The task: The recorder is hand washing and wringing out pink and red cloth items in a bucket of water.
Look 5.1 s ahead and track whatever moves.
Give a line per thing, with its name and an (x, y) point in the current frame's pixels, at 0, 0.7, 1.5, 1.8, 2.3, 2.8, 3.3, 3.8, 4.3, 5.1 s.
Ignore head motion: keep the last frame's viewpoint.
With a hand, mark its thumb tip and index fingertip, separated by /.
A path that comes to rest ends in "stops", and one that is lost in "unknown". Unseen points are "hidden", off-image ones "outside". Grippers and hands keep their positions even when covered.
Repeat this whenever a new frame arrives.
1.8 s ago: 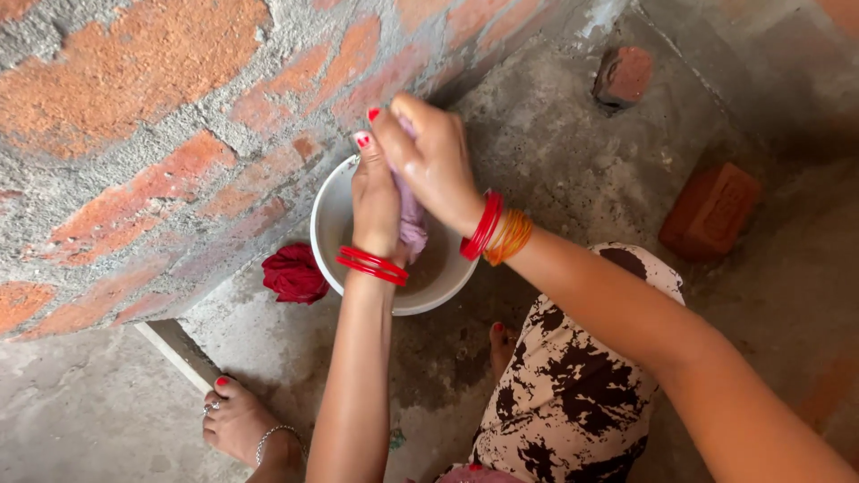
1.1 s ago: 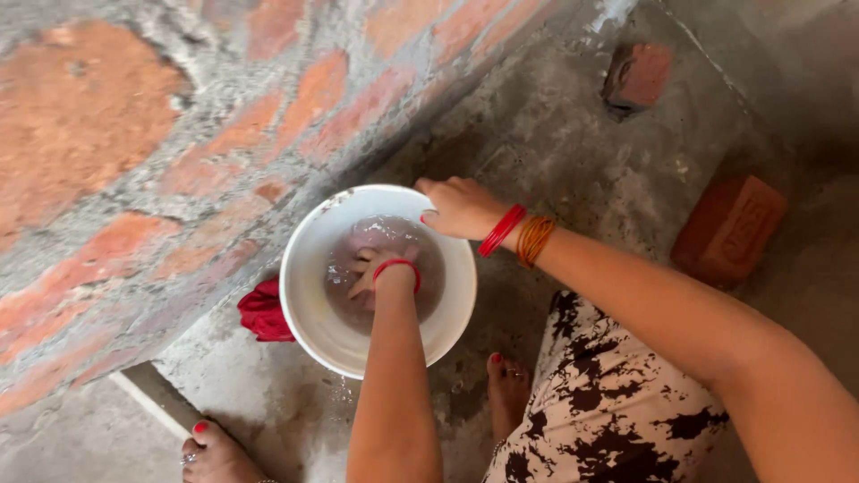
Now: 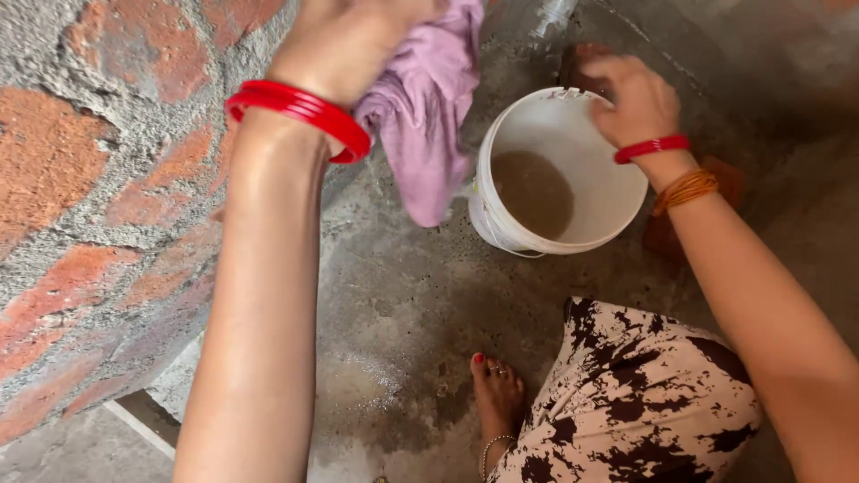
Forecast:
pink cloth: (423, 101) (383, 247) (398, 273) (390, 263) (402, 283) (388, 296) (397, 299) (398, 295) (389, 294) (374, 273)
white plastic bucket: (557, 172) (593, 212) stops
left hand: (433, 3)/(435, 8) (379, 276)/(333, 267) (379, 259)/(368, 255) (375, 249)/(364, 231) (374, 278)/(354, 260) (386, 323)/(371, 296) (381, 290)/(368, 280) (385, 291)/(382, 280) (386, 292)/(377, 267) (385, 293)/(374, 271)
right hand: (593, 98)/(592, 70) (396, 209)/(393, 171) (390, 245)/(384, 232) (379, 251)/(379, 230) (408, 248)/(415, 226) (404, 296)/(387, 294) (389, 274)/(395, 263) (402, 286)/(395, 270) (404, 283)/(385, 273) (395, 277)/(379, 274)

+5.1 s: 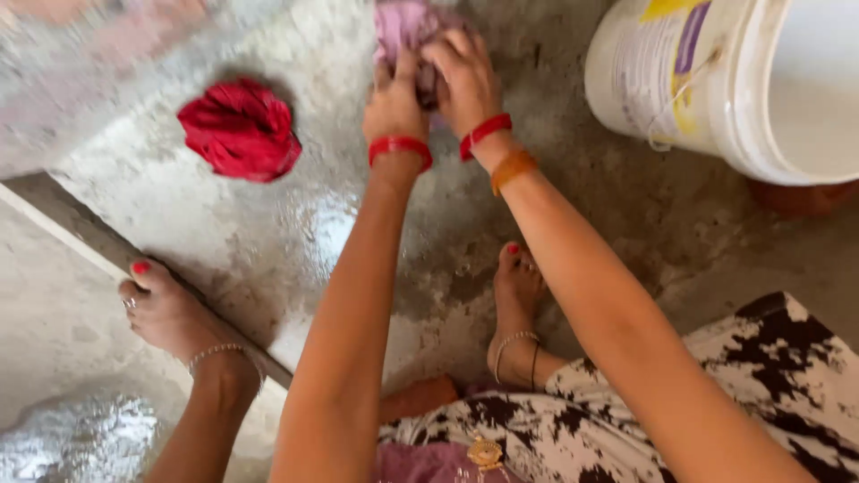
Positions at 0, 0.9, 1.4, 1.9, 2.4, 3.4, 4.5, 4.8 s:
pink cloth: (416, 47) (421, 38) (447, 5) (427, 47) outside (425, 57) stops
left hand: (421, 87)/(414, 43) (406, 63)/(408, 25) (431, 35)/outside (376, 40)/(359, 18) (416, 42)/outside (423, 102)/(417, 62) (431, 75)/(416, 39) (416, 97)/(409, 70)
right hand: (448, 67)/(427, 53) (441, 41)/(439, 11) (464, 20)/outside (472, 0)/outside (443, 25)/outside (440, 90)/(433, 57) (455, 67)/(445, 25) (448, 103)/(434, 56)

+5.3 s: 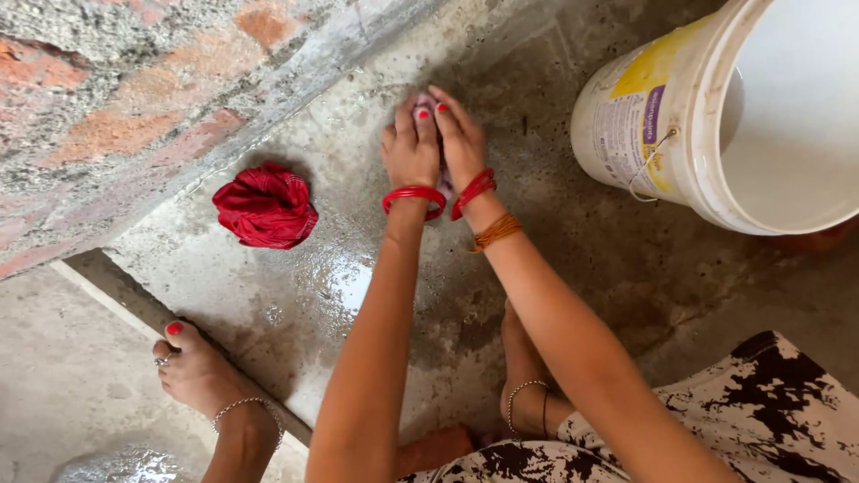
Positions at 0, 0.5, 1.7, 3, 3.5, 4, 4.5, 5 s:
pink cloth: (429, 127) (416, 116) (423, 74) (429, 99) (423, 118) (427, 134) (422, 142) (424, 95)
left hand: (422, 117)/(405, 99) (421, 142)/(415, 106) (417, 106)/(409, 70) (405, 109)/(392, 79) (406, 124)/(398, 101) (407, 104)/(402, 91) (385, 136)/(364, 111) (422, 125)/(409, 88)
right hand: (442, 109)/(432, 89) (430, 138)/(421, 94) (440, 103)/(438, 40) (447, 105)/(448, 73) (432, 133)/(426, 91) unknown

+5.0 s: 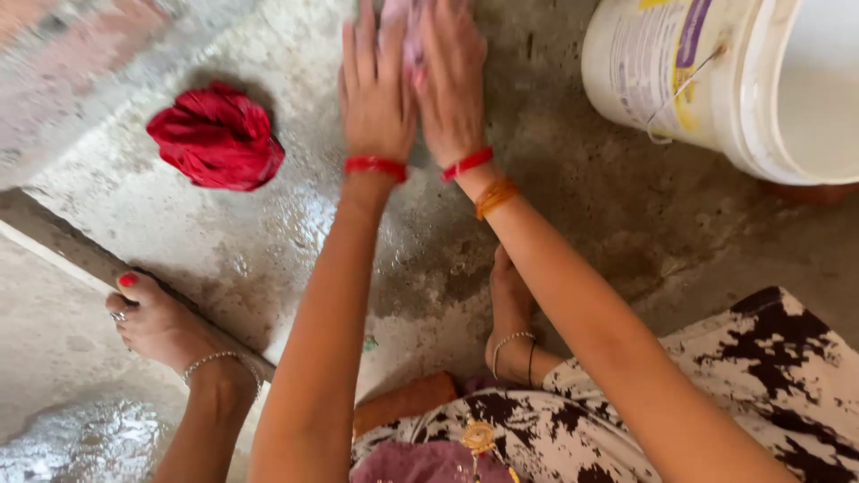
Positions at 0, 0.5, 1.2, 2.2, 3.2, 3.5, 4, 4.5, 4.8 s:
pink cloth: (409, 34) (414, 44) (413, 64) (400, 42) (361, 82) (194, 70) hidden (518, 57) (482, 40)
white plastic bucket: (732, 81) (732, 81) (732, 81) (732, 81) (808, 41) (656, 86) (627, 397) (574, 71) (578, 55)
left hand: (408, 71)/(393, 24) (418, 66)/(385, 24) (384, 73)/(352, 30) (389, 46)/(366, 28) (319, 0)/outside unknown
right hand: (423, 73)/(440, 18) (429, 42)/(448, 4) (433, 38)/outside (411, 49)/(410, 8) (662, 12)/outside (491, 89)/outside unknown

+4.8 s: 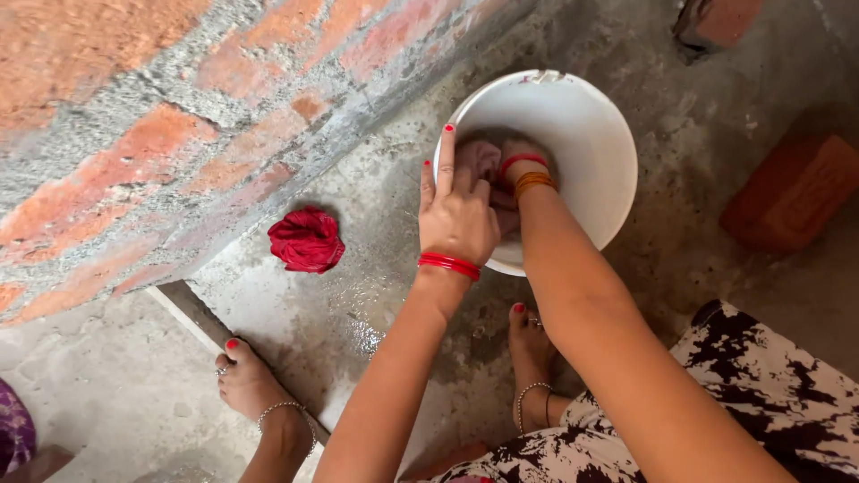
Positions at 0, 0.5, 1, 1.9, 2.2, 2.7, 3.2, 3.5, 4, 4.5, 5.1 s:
pink cloth: (487, 174) (512, 198) (491, 222) (509, 215) (510, 223) (522, 196) (492, 177) (613, 94) (557, 112) (647, 95) (683, 91)
white plastic bucket: (534, 172) (518, 177) (523, 184) (541, 179) (536, 176) (536, 172) (523, 189) stops
left hand: (488, 210)/(480, 184) (471, 202)/(483, 179) (456, 155)/(445, 104) (462, 166)/(470, 109) (458, 158)/(467, 106) (457, 153)/(463, 101) (454, 154)/(445, 113) (530, 186)/(515, 104) (509, 126)/(508, 69) (563, 182)/(545, 110) (686, 59)/(745, 55)
right hand: (497, 172)/(502, 145) (451, 196)/(447, 173) (462, 177)/(465, 157) (473, 191)/(474, 182) (473, 184)/(473, 154) (467, 207)/(473, 201) (504, 154)/(498, 140) (667, 87)/(637, 11) (643, 90)/(607, 70) (700, 60)/outside outside

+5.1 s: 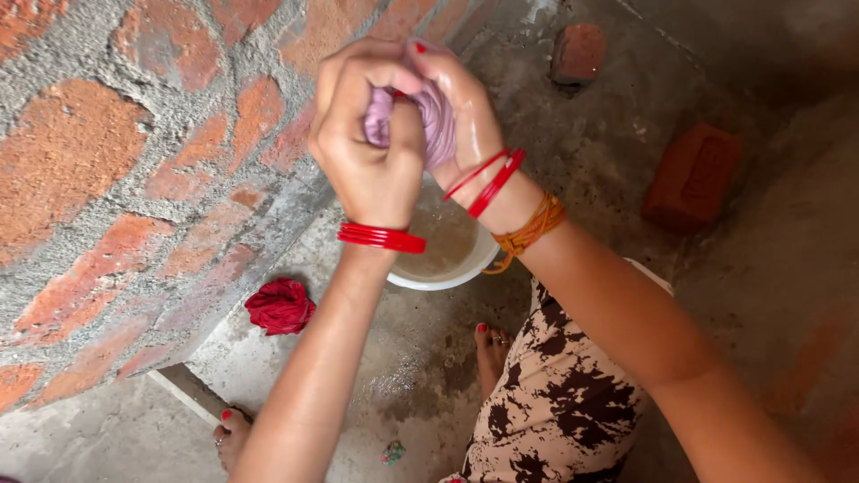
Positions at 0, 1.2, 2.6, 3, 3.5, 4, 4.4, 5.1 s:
pink cloth: (413, 118) (406, 153) (405, 161) (406, 163) (404, 168) (404, 169) (371, 172) outside
left hand: (387, 102)/(399, 92) (471, 211)/(472, 191) (475, 214)/(474, 199) (473, 215)/(474, 200) (473, 218)/(473, 203) (474, 218)/(475, 204) (333, 180)/(333, 176) (49, 463)/(2, 409)
right hand: (426, 49)/(406, 51) (383, 166)/(397, 162) (379, 169)/(406, 164) (378, 174)/(405, 169) (379, 176)/(404, 173) (378, 176)/(405, 171) (343, 108)/(365, 125) (226, 416)/(182, 388)

